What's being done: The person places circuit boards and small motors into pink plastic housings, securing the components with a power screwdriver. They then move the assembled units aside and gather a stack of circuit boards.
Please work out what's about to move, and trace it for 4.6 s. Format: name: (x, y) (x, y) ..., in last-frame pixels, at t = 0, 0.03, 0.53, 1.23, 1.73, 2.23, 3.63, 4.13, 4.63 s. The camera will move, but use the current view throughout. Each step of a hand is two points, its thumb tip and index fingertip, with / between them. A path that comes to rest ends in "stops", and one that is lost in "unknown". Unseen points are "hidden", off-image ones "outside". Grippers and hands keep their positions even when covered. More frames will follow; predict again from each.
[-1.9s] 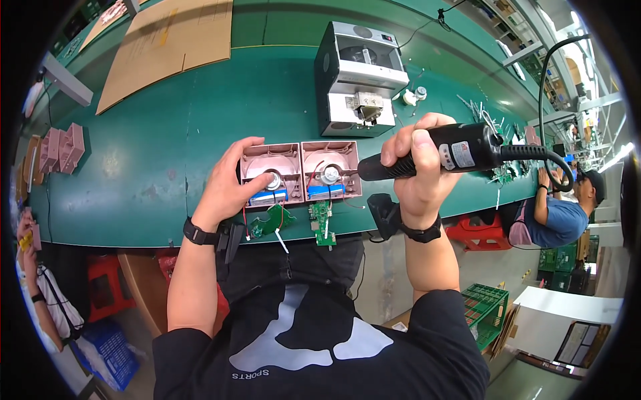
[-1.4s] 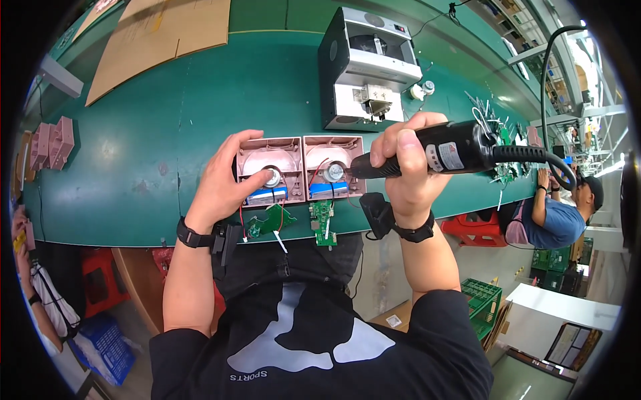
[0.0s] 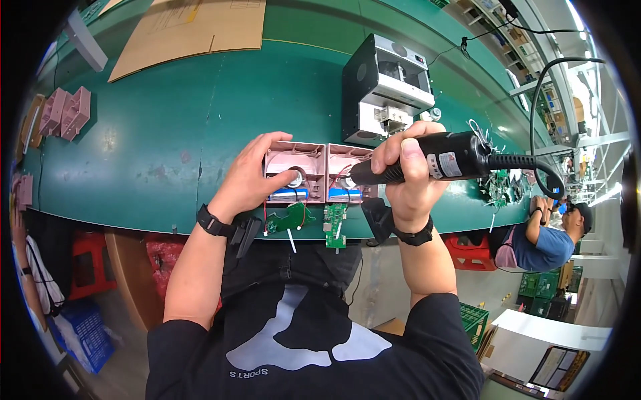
black electric screwdriver: (421, 162) (420, 163) (417, 156) (474, 100) (502, 101) (491, 104) (499, 155) (509, 202) (491, 198)
pink housing with motor and circuit board: (295, 172) (295, 173) (297, 165) (320, 174) (330, 162) (328, 164) (347, 170) stops
left hand: (293, 176)/(287, 140) (293, 177)/(288, 140) (293, 166)/(288, 130) (314, 172)/(309, 136) (323, 165)/(318, 129) (319, 165)/(314, 128) (337, 174)/(336, 134) (342, 188)/(342, 179) (342, 199)/(343, 187)
right hand: (406, 142)/(408, 132) (405, 143)/(407, 132) (395, 138)/(401, 130) (468, 73)/(464, 73) (497, 72)/(489, 74) (485, 75)/(476, 81) (507, 132)/(495, 119) (537, 199)/(512, 165) (502, 195)/(481, 161)

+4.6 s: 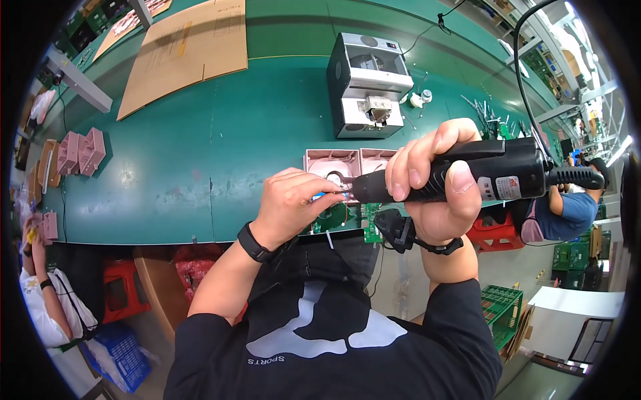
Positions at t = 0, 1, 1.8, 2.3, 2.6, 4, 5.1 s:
black electric screwdriver: (451, 174) (398, 163) (441, 86) (369, 168) (349, 166) (422, 126) (416, 140)
pink housing with motor and circuit board: (332, 170) (336, 181) (333, 182) (332, 183) (329, 186) (335, 173) (299, 188)
pink housing with motor and circuit board: (379, 166) (379, 166) (379, 166) (379, 166) (379, 166) (379, 166) (361, 168)
left hand: (337, 199)/(335, 188) (336, 184)/(333, 152) (321, 159)/(319, 154) (324, 156)/(324, 156) (326, 158)/(326, 159) (314, 139)/(313, 125) (217, 98)/(235, 106)
right hand: (458, 169)/(437, 140) (370, 160)/(379, 146) (444, 61)/(442, 59) (372, 155)/(373, 131) (340, 161)/(349, 139) (416, 118)/(426, 115) (331, 186)/(346, 192)

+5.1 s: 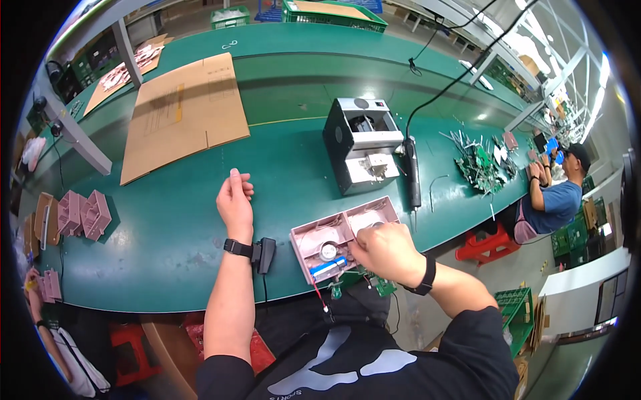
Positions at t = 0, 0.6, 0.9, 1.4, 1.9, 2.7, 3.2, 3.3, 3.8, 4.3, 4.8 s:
pink housing with motor and circuit board: (322, 248) (237, 91) (276, 95) (274, 97) (353, 95) stops
pink housing with motor and circuit board: (373, 222) (279, 86) (311, 92) (316, 97) (386, 96) stops
flattened cardboard box: (184, 112) (184, 112) (184, 112) (184, 112) (178, 125) (185, 112) (181, 120) (176, 120) (178, 110) stops
pink housing with blue battery: (71, 212) (71, 212) (71, 212) (71, 212) (71, 212) (71, 212) (71, 212) (71, 212) (71, 212) (69, 214) (83, 203)
left hand: (233, 170)/(248, 177) (252, 172)/(256, 182) (262, 176)/(264, 186) (263, 179)/(263, 188) (268, 179)/(268, 186) (272, 176)/(271, 183) (275, 185)/(274, 191) (281, 185)/(278, 190) (221, 191)/(215, 189) (74, 217)/(70, 213) (91, 206)/(90, 200)
right hand: (353, 243)/(366, 246) (263, 85)/(273, 82) (292, 87)/(301, 83) (278, 93)/(289, 84) (223, 134)/(236, 125) (234, 114)/(243, 118) (228, 115)/(239, 106) (223, 115)/(232, 101) (340, 305)/(336, 278) (352, 288)/(355, 266) (356, 287)/(357, 266)

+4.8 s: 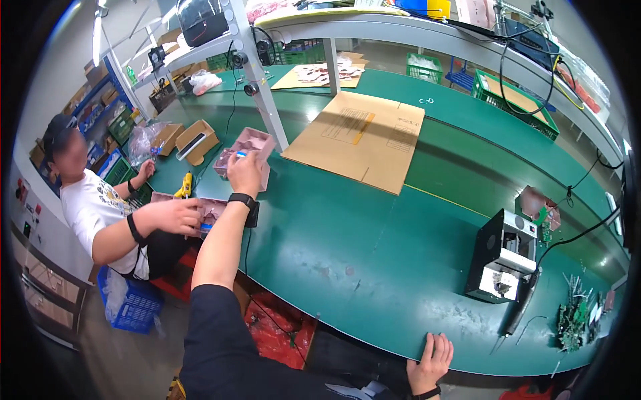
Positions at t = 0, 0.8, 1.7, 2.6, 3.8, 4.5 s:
pink housing with blue battery: (246, 152) (391, 268) (396, 267) (456, 308) stops
pink housing with blue battery: hidden (270, 233) (312, 239) (425, 285) hidden (468, 309)
left hand: (255, 160)/(256, 155) (395, 286)/(395, 276) (317, 255)/(317, 239) (413, 312)/(427, 294) (523, 342)/(538, 307) (558, 315)/(537, 303)
right hand: (417, 350)/(431, 334) (406, 356)/(424, 337) (391, 299)/(401, 287) (451, 336)/(473, 317) outside unknown

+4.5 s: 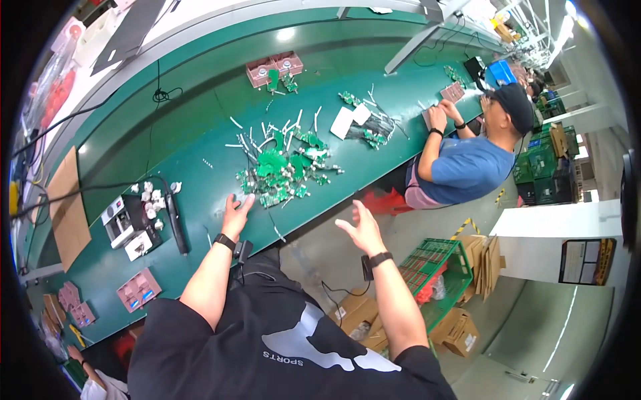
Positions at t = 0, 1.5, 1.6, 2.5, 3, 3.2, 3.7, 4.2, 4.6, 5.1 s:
pile of green circuit boards with wires: (282, 165) (308, 196) (308, 197) (294, 191) (272, 182) (235, 207) (135, 272) (84, 260) (108, 240) (96, 249)
left hand: (253, 198)/(230, 195) (295, 192)/(281, 197) (295, 192)/(282, 196) (283, 190)/(286, 189) (250, 184)/(264, 181) (215, 209)/(231, 202) (115, 294)/(121, 272) (75, 269)/(79, 256) (85, 235)/(96, 235) (121, 306)/(118, 304)
right hand: (336, 223)/(355, 201) (309, 185)/(299, 172) (309, 185)/(299, 174) (306, 194)/(291, 185) (277, 185)/(272, 177) (236, 212)/(235, 200) (124, 274)/(135, 244) (78, 267)/(76, 247) (102, 243)/(104, 228) (163, 281)/(160, 273)

